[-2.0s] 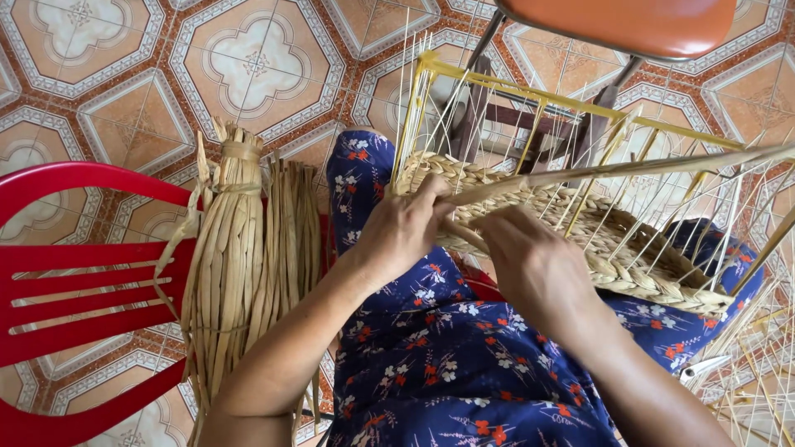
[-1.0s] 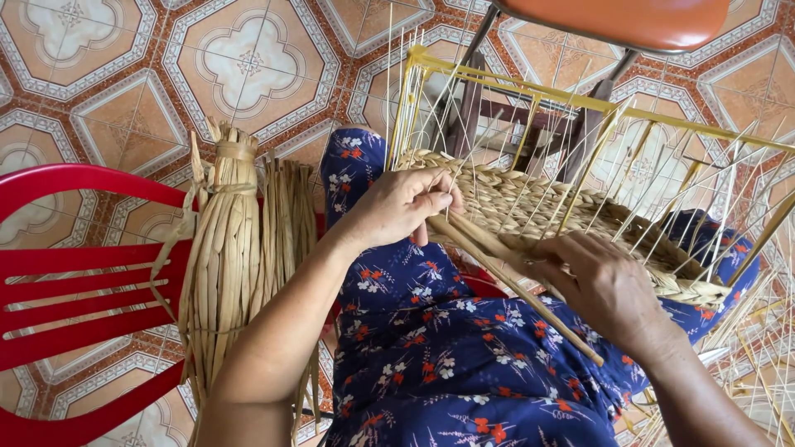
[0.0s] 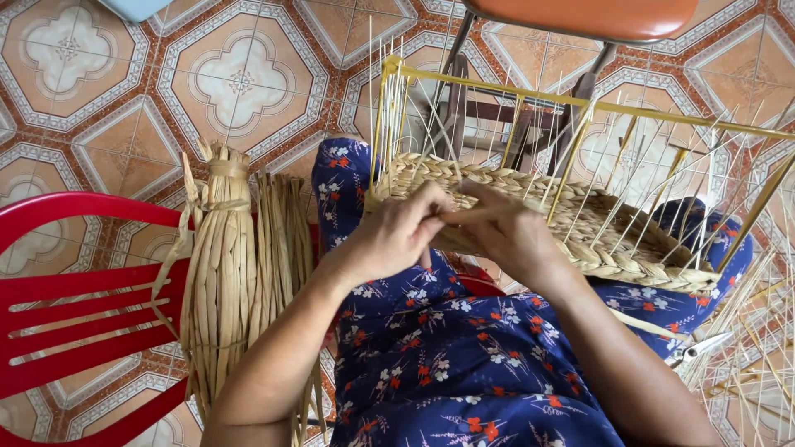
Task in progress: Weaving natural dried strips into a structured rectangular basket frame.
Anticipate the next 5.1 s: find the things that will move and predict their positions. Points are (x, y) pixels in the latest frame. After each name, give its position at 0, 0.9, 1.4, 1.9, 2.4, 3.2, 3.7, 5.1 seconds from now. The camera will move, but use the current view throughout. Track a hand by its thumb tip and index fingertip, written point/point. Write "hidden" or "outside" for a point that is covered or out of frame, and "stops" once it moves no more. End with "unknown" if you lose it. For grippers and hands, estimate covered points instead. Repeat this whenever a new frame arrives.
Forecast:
woven basket with yellow rectangular frame: (559, 205) (560, 203) (557, 199) (552, 199) (561, 200) (553, 198) (554, 203) (531, 195)
dried tan strip with blunt end: (627, 319) (539, 301) (611, 208) (613, 181) (601, 256) (602, 271) (563, 269) (558, 306)
short dried tan strip: (472, 215) (509, 233) (497, 232) (477, 245) (534, 274) (522, 285) (540, 279) (549, 243)
left hand: (439, 219)/(437, 214) (430, 197)/(428, 185) (469, 223)/(463, 220) (464, 214)/(471, 212) (486, 206)/(482, 218) (468, 220)/(466, 202) (490, 236)/(498, 232) (278, 187)/(279, 176)
right hand: (471, 216)/(459, 202) (542, 263)/(550, 251) (516, 248)/(515, 235) (507, 231)/(501, 229) (587, 268)/(604, 261) (564, 325)/(557, 283) (534, 300)/(521, 281) (619, 264)/(615, 257)

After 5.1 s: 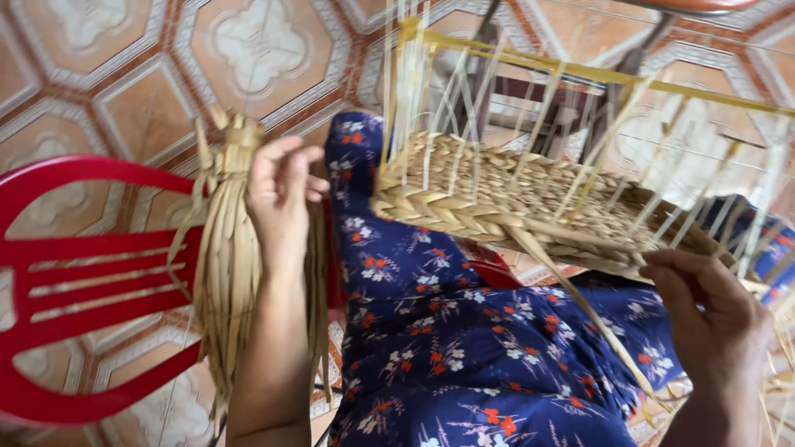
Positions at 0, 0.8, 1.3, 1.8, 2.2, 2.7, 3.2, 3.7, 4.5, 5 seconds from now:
woven basket with yellow rectangular frame: (571, 186) (549, 191) (602, 195) (617, 190) (621, 189) (618, 191) (611, 194) (605, 193) (622, 190) (613, 190)
dried tan strip with blunt end: (584, 304) (584, 304) (584, 304) (598, 319) (588, 339) (539, 254) (753, 235) (681, 130) (716, 246) (638, 254)
short dried tan strip: (584, 240) (582, 244) (588, 240) (588, 240) (555, 225) hidden hidden hidden hidden hidden
long dried tan strip with tapered end: hidden (289, 201) (641, 323) (696, 320) (752, 317) (737, 310) (786, 362) (585, 263) (592, 286) (787, 220)
left hand: (305, 160)/(306, 149) (285, 229)/(291, 225) (514, 277)/(518, 266) (550, 223)/(544, 214) (536, 229)/(538, 222) (529, 215)/(524, 210) (556, 225)/(549, 229) (548, 210)/(548, 211) (575, 233)/(574, 184) (588, 227)/(565, 231)
right hand: (661, 268)/(658, 261) (618, 267)/(617, 257) (715, 354)/(705, 339) (789, 384)/outside (572, 237)/(584, 221) (556, 236)/(579, 228) (649, 240)/(652, 225) (615, 233)/(600, 236) (583, 294)/(628, 248) (640, 271)/(661, 236)

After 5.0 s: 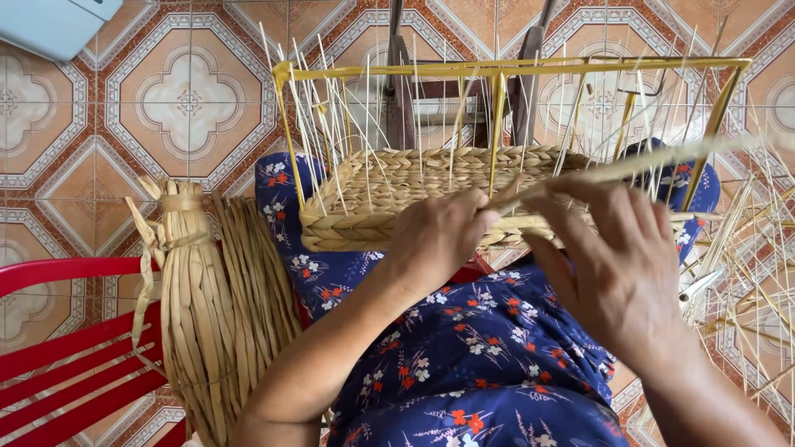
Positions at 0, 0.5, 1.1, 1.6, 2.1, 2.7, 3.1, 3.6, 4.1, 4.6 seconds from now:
dried tan strip with blunt end: (547, 221) (485, 294) (524, 250) (517, 249) (519, 266) (528, 272) (524, 280) (601, 198) (640, 215) (599, 240)
long dried tan strip with tapered end: (634, 161) (602, 95) (481, 63) (460, 83) (470, 120) (577, 271) (597, 252) (555, 296) (546, 309) (528, 282)
left hand: (491, 211)/(474, 220) (479, 206)/(470, 210) (478, 193)/(474, 200) (481, 246)/(473, 200) (467, 239)/(466, 204) (462, 235)/(462, 202) (458, 236)/(500, 208) (490, 221)/(487, 215) (501, 216)/(516, 212) (501, 219)/(507, 214)
right hand: (528, 243)/(535, 207) (490, 296)/(487, 269) (506, 183)/(520, 134) (534, 225)/(529, 217) (570, 268)/(558, 252) (649, 290)/(642, 279) (586, 329)/(561, 313) (519, 219)/(495, 212) (571, 243)/(574, 204) (548, 311)/(556, 279)

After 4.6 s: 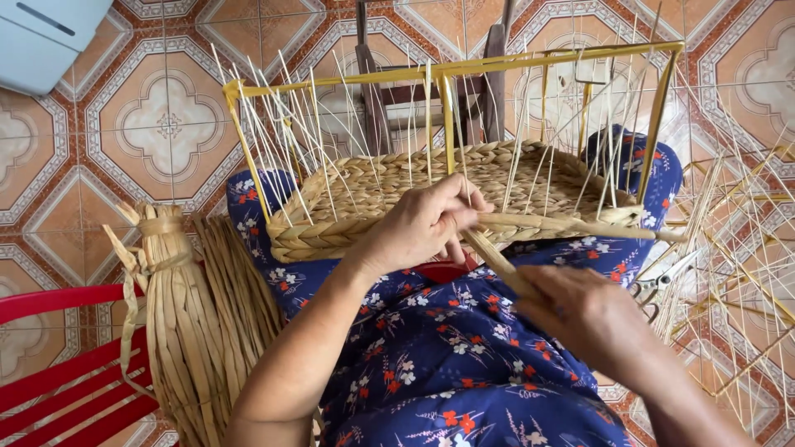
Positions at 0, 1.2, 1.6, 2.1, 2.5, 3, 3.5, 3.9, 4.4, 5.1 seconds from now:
woven basket with yellow rectangular frame: (453, 174) (451, 175) (449, 174) (442, 175) stops
dried tan strip with blunt end: (571, 226) (553, 227) (552, 223) (597, 216) (516, 162) (569, 224) (583, 223) (578, 228) (564, 268) (574, 255)
long dried tan strip with tapered end: (509, 273) (569, 278) (569, 276) (566, 258) (528, 233) (571, 277) (547, 251) (664, 146) (694, 214) (637, 243)
left hand: (473, 212)/(479, 207) (497, 210)/(499, 209) (467, 190)/(464, 183) (512, 225)/(516, 210) (500, 207)/(498, 198) (513, 198)/(511, 203) (530, 234)/(533, 198) (532, 208)/(524, 201) (523, 203)/(523, 203) (537, 199)/(539, 205)
right hand: (526, 300)/(532, 268) (575, 247)/(579, 209) (589, 248)/(598, 220) (598, 241)/(581, 218) (519, 230)/(524, 222) (597, 232)/(614, 220) (569, 277)/(571, 261) (555, 225)/(556, 216) (643, 236)/(623, 227) (627, 244)/(638, 237)

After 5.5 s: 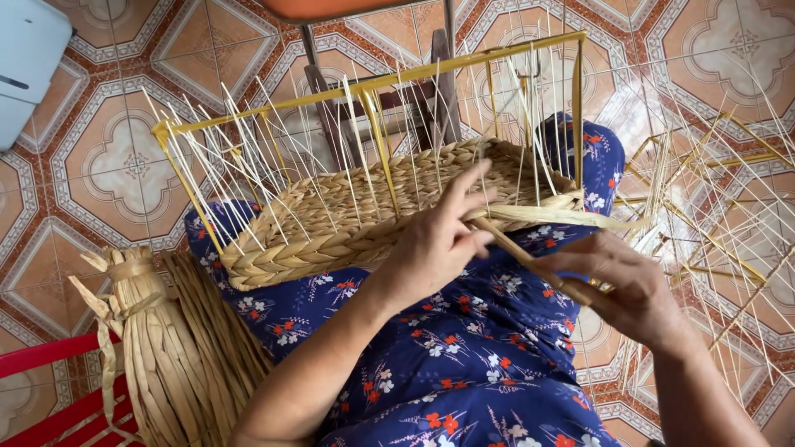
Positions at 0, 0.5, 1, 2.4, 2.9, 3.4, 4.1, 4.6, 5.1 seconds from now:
woven basket with yellow rectangular frame: (391, 186) (395, 188) (392, 187) hidden hidden hidden (377, 209) stops
dried tan strip with blunt end: (528, 261) (538, 209) (554, 200) hidden hidden hidden hidden (547, 239) (521, 241)
long dried tan strip with tapered end: (571, 217) (512, 227) (560, 274) (524, 266) (524, 266) (524, 266) (524, 266) (552, 303) (552, 315)
long pale dried strip: hidden hidden hidden (189, 325) (159, 338) (53, 374) (502, 270) (582, 274) (685, 279)
left hand: (494, 227)/(486, 175) (501, 212)/(498, 204) (512, 202)/(517, 199) (213, 357)/(203, 359) (191, 361)/(158, 359) (101, 384)/(109, 362) (400, 335)/(409, 319) (493, 252)/(492, 229) (488, 263)/(483, 260)
right hand: (559, 284)/(552, 263) (525, 206)/(518, 188) (565, 206)/(577, 186) unknown

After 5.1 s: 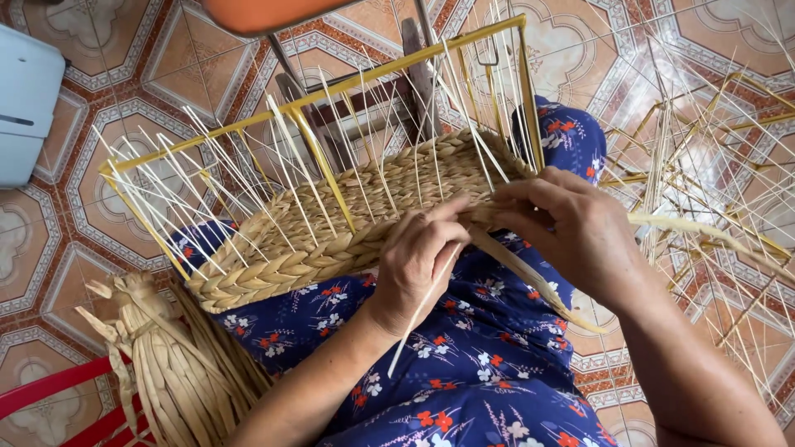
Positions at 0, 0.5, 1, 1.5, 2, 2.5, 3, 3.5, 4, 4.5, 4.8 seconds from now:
dried tan strip with blunt end: (497, 209) (518, 195) (518, 204) (518, 213) (518, 222) hidden hidden hidden hidden hidden hidden
long dried tan strip with tapered end: (537, 281) (512, 254) (524, 210) (523, 244) (562, 256) (537, 227) (644, 101) (667, 139) (540, 186) (556, 197) (602, 122)
long pale dried strip: (671, 225) (593, 184) (626, 109) (638, 97) (563, 196) (606, 177) (689, 175) (564, 299) (580, 259) (568, 226) (566, 205)
left hand: (467, 236)/(459, 233) (471, 203)/(459, 194) (485, 199)/(476, 192) (485, 196)/(481, 197) (483, 187)/(486, 185) (502, 212)/(495, 178) (507, 202)/(502, 195) (514, 180)/(512, 182) (487, 178)/(484, 155) (528, 182)/(528, 175) (538, 203)/(530, 199)
right hand: (501, 219)/(503, 197) (504, 247)/(521, 231) (522, 220)/(514, 201) (562, 187)/(547, 186) (569, 201)/(568, 192) (528, 247)/(527, 219) (524, 188)/(517, 174) (594, 193)/(575, 187) (541, 193)/(550, 181) (571, 237)/(576, 226) (561, 153)/(569, 144)

